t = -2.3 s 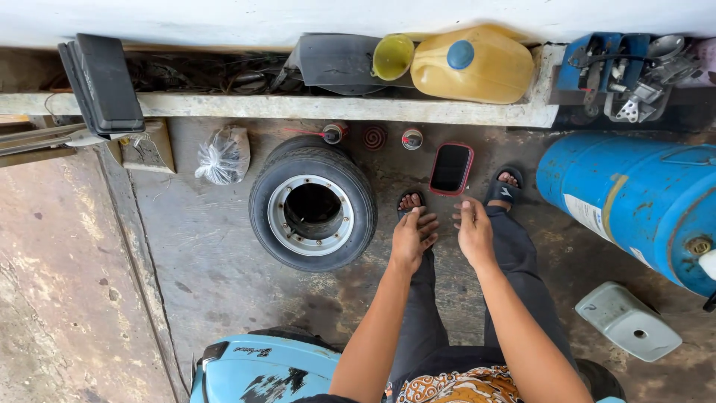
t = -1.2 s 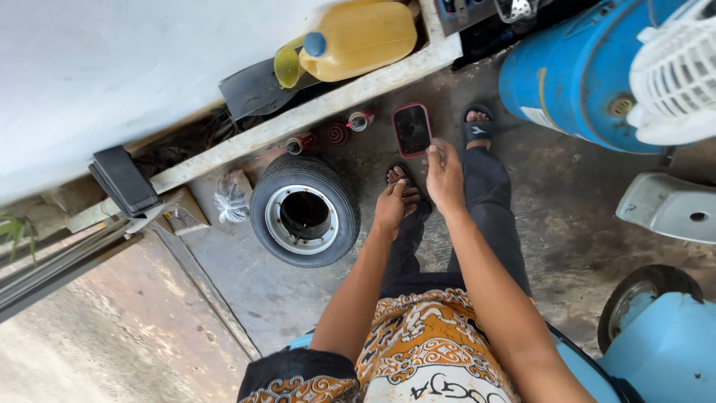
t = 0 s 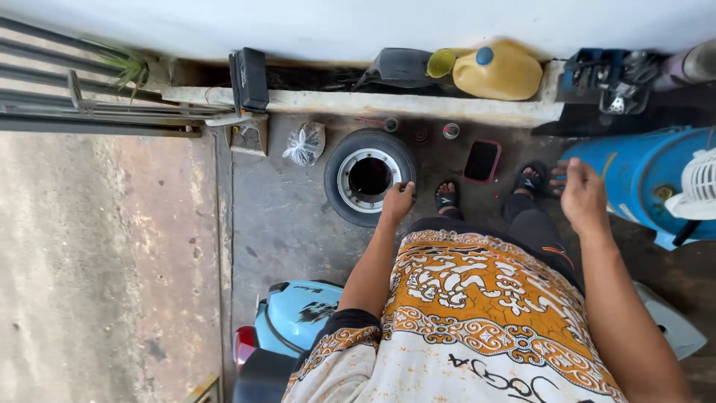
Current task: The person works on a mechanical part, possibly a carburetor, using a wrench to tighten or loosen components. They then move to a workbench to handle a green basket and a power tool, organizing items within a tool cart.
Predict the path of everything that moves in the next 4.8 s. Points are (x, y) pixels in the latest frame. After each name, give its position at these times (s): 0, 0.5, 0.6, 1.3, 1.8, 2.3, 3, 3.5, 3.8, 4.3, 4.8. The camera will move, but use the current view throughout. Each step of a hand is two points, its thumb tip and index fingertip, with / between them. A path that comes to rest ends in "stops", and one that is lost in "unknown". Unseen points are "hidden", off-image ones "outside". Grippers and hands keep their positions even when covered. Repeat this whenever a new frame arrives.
left hand: (412, 183)/(412, 188) (440, 171)/(435, 174) (445, 169)/(439, 172) (522, 184)/(504, 182) outside/(687, 262) outside outside outside outside outside outside
right hand: (573, 160)/(557, 166) (545, 177)/(541, 176) (555, 182)/(551, 181) (682, 243)/(660, 234) outside outside outside outside outside outside outside

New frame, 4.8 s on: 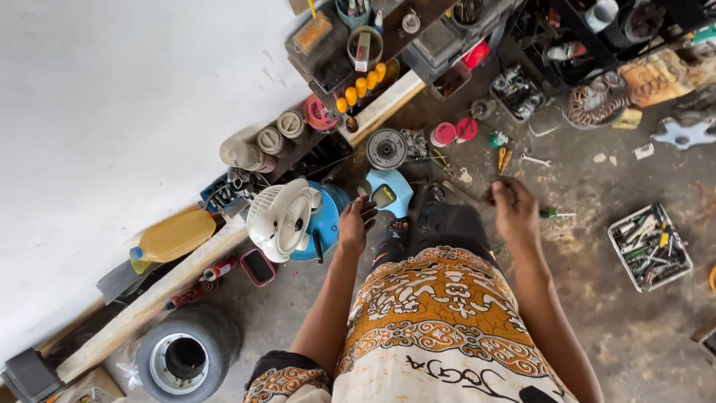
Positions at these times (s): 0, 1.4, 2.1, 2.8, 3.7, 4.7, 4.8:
green mesh basket: (354, 11) (354, 11) (354, 11) (354, 11) (362, 1) (396, 41) (403, 75)
bunch of markers and pens: outside outside outside outside outside (396, 15) (400, 49)
small white glue tube: hidden hidden hidden hidden hidden (400, 45) (405, 77)
left hand: (361, 197)/(367, 196) (419, 124)/(419, 122) (387, 55)/(387, 56) (398, 56)/(386, 64) (405, 58)/(390, 67) (423, 77)/(365, 41) (431, 91)/(370, 56)
right hand: (497, 184)/(492, 179) outside (371, 4)/outside outside outside (420, 33)/(415, 25) (424, 62)/(419, 53)

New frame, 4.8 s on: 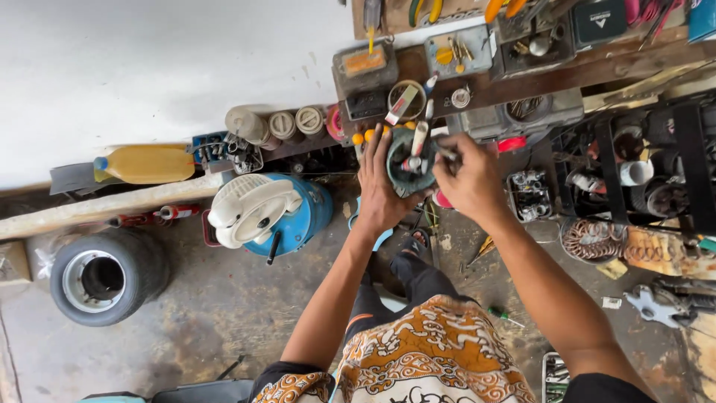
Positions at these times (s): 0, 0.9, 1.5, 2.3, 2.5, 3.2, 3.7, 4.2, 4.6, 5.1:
green mesh basket: (412, 162) (314, 280) (313, 290) (315, 292) (315, 287) (317, 287) (316, 294) (335, 296) (323, 303) (324, 302)
bunch of markers and pens: (420, 139) (342, 304) (326, 363) (331, 371) (336, 384) (339, 387) outside (365, 350) (354, 370) (355, 383)
small white glue tube: (413, 165) (310, 281) (300, 318) (302, 321) (299, 317) (299, 321) (295, 331) hidden hidden hidden
left hand: (429, 189)/(388, 131) (341, 299)/(296, 247) (333, 316)/(289, 266) (333, 312)/(303, 272) (330, 305)/(301, 266) (326, 309)/(306, 270) (327, 317)/(302, 280) (328, 325)/(326, 267) (318, 325)/(322, 288) (315, 324)/(319, 287)
right hand: (437, 160)/(436, 150) (356, 318)/(351, 305) (346, 379)/(333, 372) (347, 379)/(336, 383) (352, 387)/(341, 391) (359, 398)/(345, 396) outside (359, 350)/(376, 340) (360, 368)/(366, 363) (370, 393)/(365, 385)

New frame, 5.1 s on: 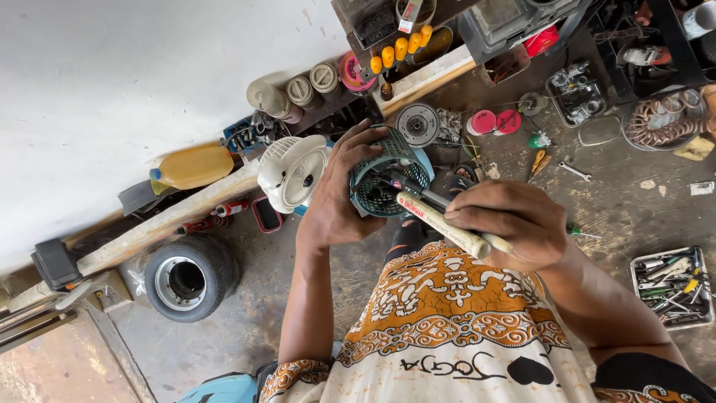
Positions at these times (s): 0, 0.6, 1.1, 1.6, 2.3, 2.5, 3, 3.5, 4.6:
green mesh basket: (390, 176) (397, 180) (396, 175) (398, 172) (400, 176) (402, 177) (414, 198) (423, 186) (426, 189)
bunch of markers and pens: (444, 223) (433, 225) (438, 233) (444, 231) (467, 220) (451, 222) (409, 183) (410, 180) (409, 219)
left hand: (387, 206)/(383, 149) (390, 208)/(393, 152) (390, 207)/(392, 148) (392, 203)/(378, 153) (404, 212)/(383, 169) (405, 211)/(404, 167) (420, 223)/(409, 155) (429, 221)/(409, 164) (439, 221)/(411, 161)
right hand: (461, 236)/(454, 224) (456, 235)/(444, 234) (462, 243)/(444, 240) (463, 245)/(449, 237) (463, 226)/(483, 202) (451, 230)/(469, 208) (404, 201)/(405, 162) (443, 192)/(461, 177) (437, 194)/(437, 170)

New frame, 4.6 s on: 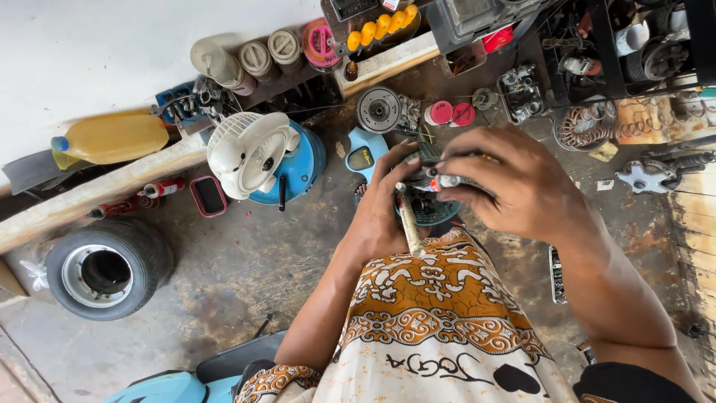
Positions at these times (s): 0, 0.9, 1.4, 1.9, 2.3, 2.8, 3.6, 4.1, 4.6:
green mesh basket: (430, 190) (412, 172) (402, 171) (400, 167) (405, 166) (409, 168) (418, 175) (449, 149) (493, 60)
bunch of markers and pens: (409, 222) (411, 215) (403, 223) (409, 223) (412, 217) (413, 220) (415, 191) (437, 134) (494, 39)
small white glue tube: (445, 181) hidden hidden hidden (519, 170) (504, 193) (429, 170) (468, 128) hidden
left hand: (439, 225)/(416, 160) (434, 213)/(398, 166) (425, 212)/(378, 175) (428, 195)/(375, 172) (426, 195)/(384, 168) (431, 207)/(391, 171) (445, 214)/(406, 139) (459, 182)/(445, 103) (491, 103)/(454, 35)
right hand: (441, 197)/(444, 171) (428, 214)/(434, 163) (444, 221)/(421, 199) (442, 218)/(423, 205) (512, 179)/(496, 133) (515, 207)/(522, 181) (412, 223)/(431, 129) (463, 185)/(468, 108) (496, 88)/(521, 29)

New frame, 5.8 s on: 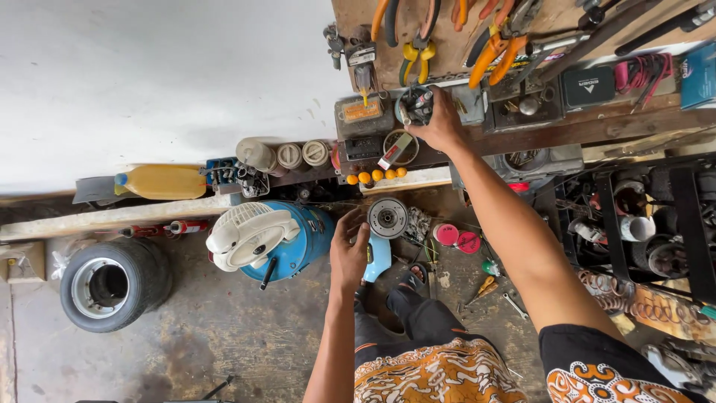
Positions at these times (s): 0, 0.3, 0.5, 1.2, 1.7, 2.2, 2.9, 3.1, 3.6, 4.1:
bunch of markers and pens: (421, 101) (415, 99) (415, 99) (403, 98) stops
small blue and white bottle: (421, 131) (421, 131) (421, 131) (421, 131) (412, 123) (411, 161) hidden hidden hidden hidden
left hand: (365, 223)/(358, 209) (368, 226)/(358, 211) (369, 226)/(360, 211) (366, 224)/(370, 216) (362, 209)/(366, 207) (343, 203)/(352, 196) (337, 232)/(347, 228) (360, 231)/(368, 230) (382, 206)/(389, 206) (386, 201)/(392, 200)
right hand: (408, 128)/(430, 88) (401, 126)/(426, 88) (400, 124)/(427, 89) (424, 148)/(436, 128) (397, 131)/(418, 113) (405, 118)/(418, 102) (430, 140)/(439, 125) (431, 177)/(443, 158) (409, 125)/(421, 97) (449, 117)/(449, 102)

